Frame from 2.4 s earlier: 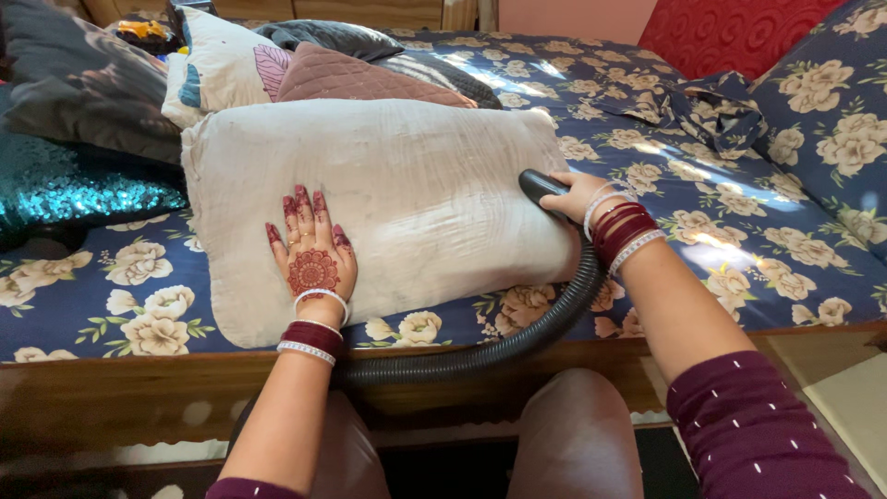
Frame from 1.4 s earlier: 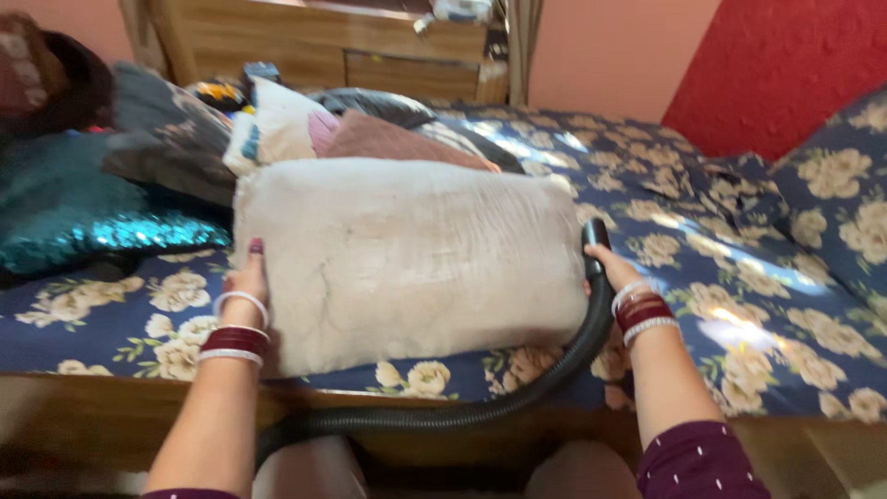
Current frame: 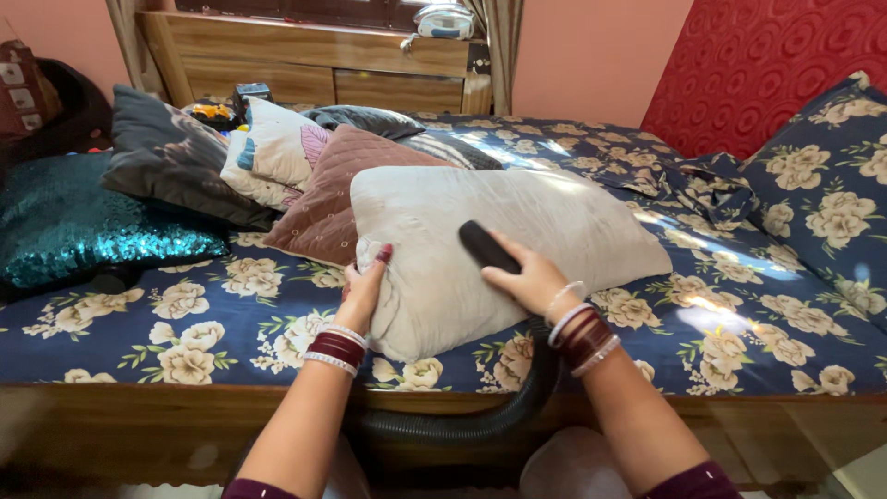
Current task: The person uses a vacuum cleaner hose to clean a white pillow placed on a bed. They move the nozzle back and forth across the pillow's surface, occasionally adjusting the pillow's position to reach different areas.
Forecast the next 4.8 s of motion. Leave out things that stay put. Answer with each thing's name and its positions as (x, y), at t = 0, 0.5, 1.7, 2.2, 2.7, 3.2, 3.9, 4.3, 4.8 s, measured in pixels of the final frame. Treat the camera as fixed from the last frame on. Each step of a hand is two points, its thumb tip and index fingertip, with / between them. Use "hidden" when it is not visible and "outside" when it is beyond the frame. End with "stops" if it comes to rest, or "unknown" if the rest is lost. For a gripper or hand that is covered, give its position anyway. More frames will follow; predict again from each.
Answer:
white pillow: (485, 252) (460, 229) (461, 233) (459, 230) (460, 228) (459, 231) (453, 231) (450, 230) (447, 227)
black vacuum cleaner hose: (520, 405) (507, 402) (483, 418) (491, 416) (498, 409) (504, 399) (510, 391) (514, 386) (523, 393)
left hand: (391, 253)/(358, 260) (362, 219)/(352, 209) (381, 270)/(368, 233) stops
right hand: (485, 273)/(494, 229) (458, 255)/(467, 201) (433, 282)/(423, 244) (470, 276)/(468, 239) (506, 269)/(510, 236) (537, 268)/(540, 243) (564, 262)/(565, 248) (585, 260)/(585, 248) (610, 263)/(614, 249)

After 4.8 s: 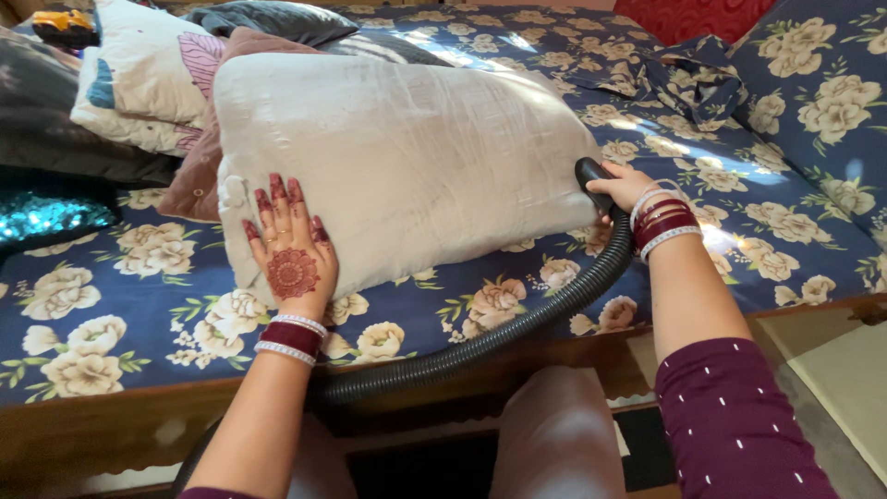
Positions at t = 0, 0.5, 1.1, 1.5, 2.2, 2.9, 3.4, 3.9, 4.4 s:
white pillow: (395, 164) (394, 167) (400, 165) (407, 171) stops
black vacuum cleaner hose: (499, 337) (506, 337) (521, 351) (491, 396) (425, 438) (426, 436) (436, 436) (442, 430) (454, 421)
left hand: (316, 228)/(290, 180) (309, 229)/(285, 181) (306, 228)/(282, 182) (312, 231)/(287, 188) (342, 299)/(288, 234) (346, 290)/(288, 233) stops
right hand: (590, 188)/(594, 169) (595, 189)/(595, 175) (595, 190)/(609, 171) (475, 217)/(479, 160) (336, 300)/(309, 242) (347, 295)/(322, 239) (367, 287)/(346, 231) (399, 275)/(387, 221) (433, 261)/(431, 206)

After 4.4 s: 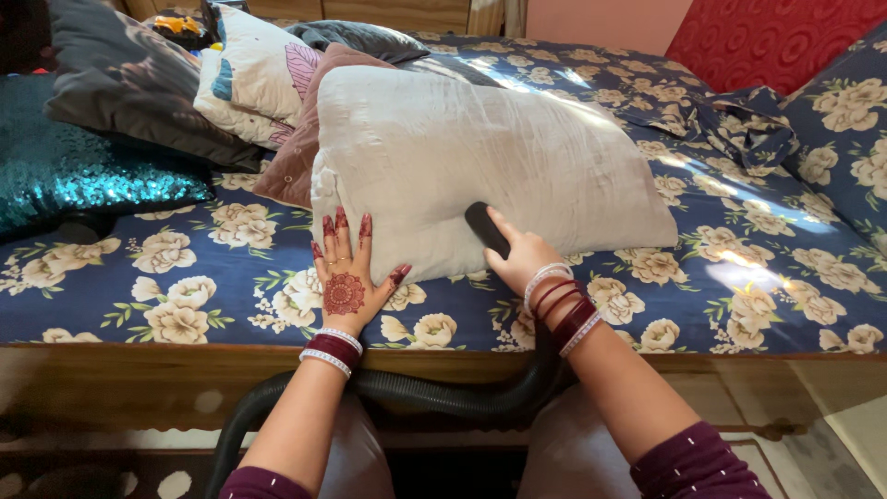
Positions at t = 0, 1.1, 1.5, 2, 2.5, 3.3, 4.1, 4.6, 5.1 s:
white pillow: (480, 169) (481, 174) (480, 173) (478, 170) (470, 170) (461, 171) (464, 173) (466, 171) (473, 172)
black vacuum cleaner hose: (492, 401) (509, 393) (514, 382) (518, 366) (515, 358) (530, 360) (535, 359) (547, 387) (458, 411)
left hand: (408, 268)/(366, 214) (408, 269)/(366, 214) (408, 269)/(366, 214) (407, 268)/(364, 212) (405, 269)/(361, 212) (401, 265)/(358, 211) (398, 267)/(354, 211) (400, 266)/(355, 212) (348, 253)/(309, 227)
right hand: (488, 253)/(492, 204) (544, 243)/(556, 206) (561, 239)/(575, 206) (582, 234)/(595, 205) (611, 232)/(613, 213) (641, 233)/(639, 219) (657, 231)/(668, 218) (634, 233)/(664, 199) (420, 304)/(408, 251)

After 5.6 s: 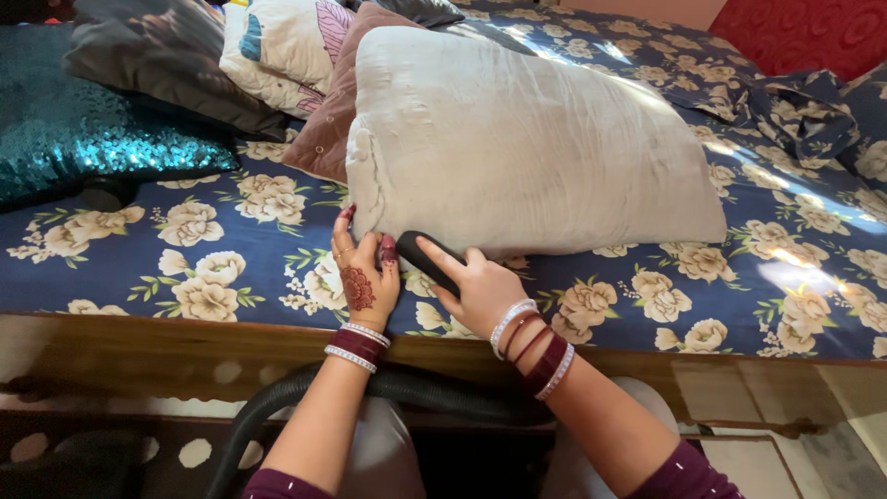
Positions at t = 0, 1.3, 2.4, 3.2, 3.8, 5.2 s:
black vacuum cleaner hose: (478, 406) (479, 411) (497, 408) (501, 401) (516, 400) (548, 397)
left hand: (391, 241)/(385, 241) (394, 257)/(386, 248) (394, 254)/(386, 247) (396, 253)/(386, 243) (397, 252)/(386, 243) (527, 239)/(536, 197)
right hand: (436, 291)/(419, 240) (457, 293)/(446, 238) (513, 286)/(513, 236) (540, 280)/(543, 230) (564, 276)/(573, 228) (610, 264)/(629, 218)

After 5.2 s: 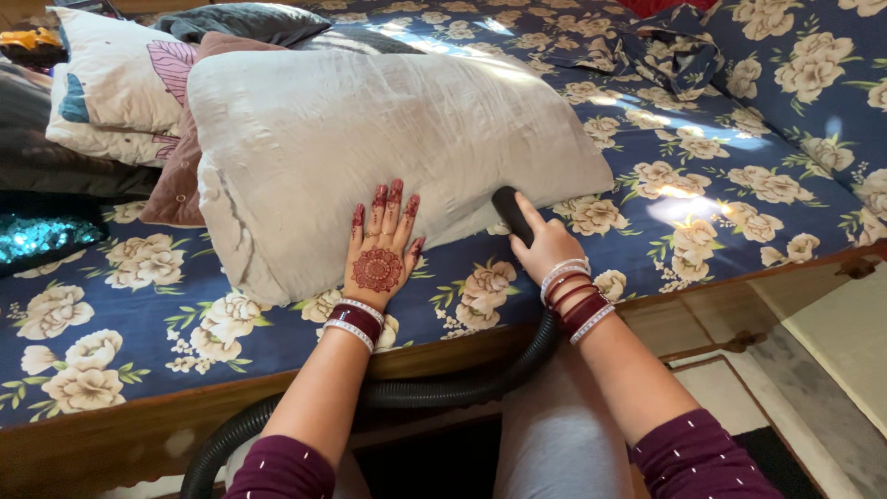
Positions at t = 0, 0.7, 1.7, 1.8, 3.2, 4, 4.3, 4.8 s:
white pillow: (385, 161) (379, 165) (372, 164) (370, 164) (381, 166) (398, 194) (383, 242) (391, 256)
black vacuum cleaner hose: (478, 388) (483, 383) (491, 345) (495, 344) (517, 339) (528, 342) (501, 357) (423, 341)
left hand: (420, 237)/(414, 193) (420, 237)/(413, 194) (417, 238)/(410, 195) (417, 239)/(410, 196) (414, 242)/(406, 199) (403, 280)/(416, 240) (439, 341)/(436, 305) (269, 266)/(205, 238)
right hand: (513, 241)/(520, 192) (536, 226)/(553, 179) (578, 198)/(594, 176) (582, 196)/(596, 175) (607, 171)/(620, 174) (611, 214)/(623, 217) (546, 166)/(607, 127) (260, 181)/(241, 118)

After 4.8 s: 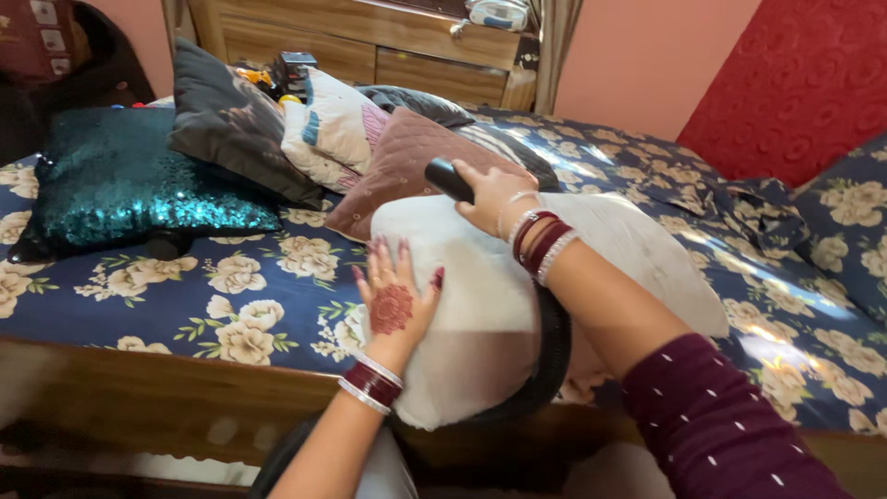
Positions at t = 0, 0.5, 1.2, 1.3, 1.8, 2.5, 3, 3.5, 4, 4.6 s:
white pillow: (534, 291) (533, 264) (533, 261) (533, 261) (534, 263) (557, 265) (552, 261) (556, 266) (540, 281) (545, 269)
black vacuum cleaner hose: (550, 367) (537, 382) (536, 387) (540, 388) (541, 389) (525, 416) (522, 429) (524, 426) (536, 356) (522, 359)
left hand: (440, 272)/(401, 238) (370, 281)/(364, 276) (388, 317)/(384, 304) (389, 316)/(386, 299) (387, 350)/(389, 328) (418, 318)/(416, 293) (443, 360)/(421, 355) (424, 380)/(417, 374) (429, 380)/(423, 386) (429, 242)/(397, 211)
right hand: (458, 207)/(459, 160) (425, 222)/(422, 174) (408, 294)/(405, 275) (410, 304)/(406, 285) (398, 341)/(397, 310) (352, 295)/(356, 290) (357, 295)/(372, 291) (364, 275)/(375, 278) (422, 180)/(415, 151) (429, 209)/(430, 186)

